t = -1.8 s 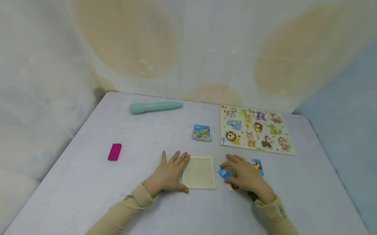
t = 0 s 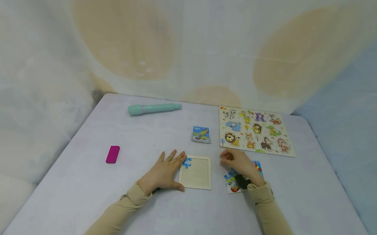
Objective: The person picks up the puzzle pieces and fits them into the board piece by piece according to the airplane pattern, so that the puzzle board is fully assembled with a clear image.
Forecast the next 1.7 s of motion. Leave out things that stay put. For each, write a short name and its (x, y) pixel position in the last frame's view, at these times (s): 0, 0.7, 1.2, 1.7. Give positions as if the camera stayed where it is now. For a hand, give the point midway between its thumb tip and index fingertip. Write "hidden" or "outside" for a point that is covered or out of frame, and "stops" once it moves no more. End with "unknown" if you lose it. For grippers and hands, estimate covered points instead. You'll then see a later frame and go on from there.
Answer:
blue sky edge puzzle piece: hidden (239, 168) (217, 159) hidden
yellow fuselage center puzzle piece: hidden (233, 182) (221, 177) (221, 182)
blue and yellow wing puzzle piece: (229, 176) (229, 176) (218, 167) (220, 176)

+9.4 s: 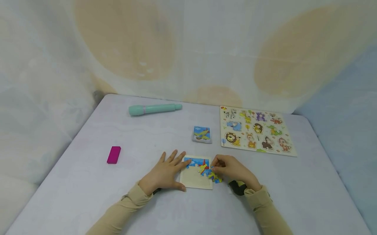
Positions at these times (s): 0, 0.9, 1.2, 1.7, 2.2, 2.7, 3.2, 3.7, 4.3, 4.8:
yellow fuselage center puzzle piece: (214, 176) (197, 172) stops
blue and yellow wing puzzle piece: (219, 180) (219, 180) (219, 180) (219, 180) (219, 180) (218, 177) (217, 172) (217, 171) (218, 170) (200, 167)
right hand: (213, 170) (197, 165) (196, 169) (198, 169) (208, 168) (219, 177) (218, 174) (217, 172) (215, 166) (203, 164)

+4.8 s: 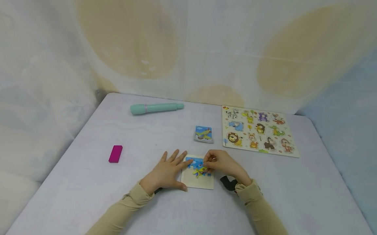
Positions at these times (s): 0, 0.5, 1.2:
blue and yellow wing puzzle piece: (201, 168) (189, 169) (189, 170)
right hand: (205, 164) (194, 169) (194, 172)

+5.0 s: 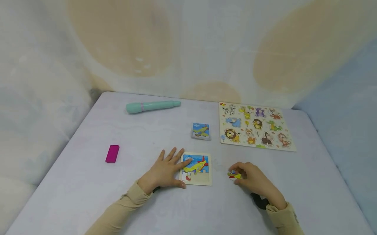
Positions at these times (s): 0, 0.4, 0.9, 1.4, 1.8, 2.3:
yellow and red cockpit puzzle piece: (235, 176) (205, 171) (194, 175) stops
plain cream-backed puzzle piece: (237, 176) (237, 176) (237, 176) (236, 171) (236, 168) (220, 161)
right hand: (232, 175) (206, 168) (195, 176) (215, 167) (234, 168) (220, 162)

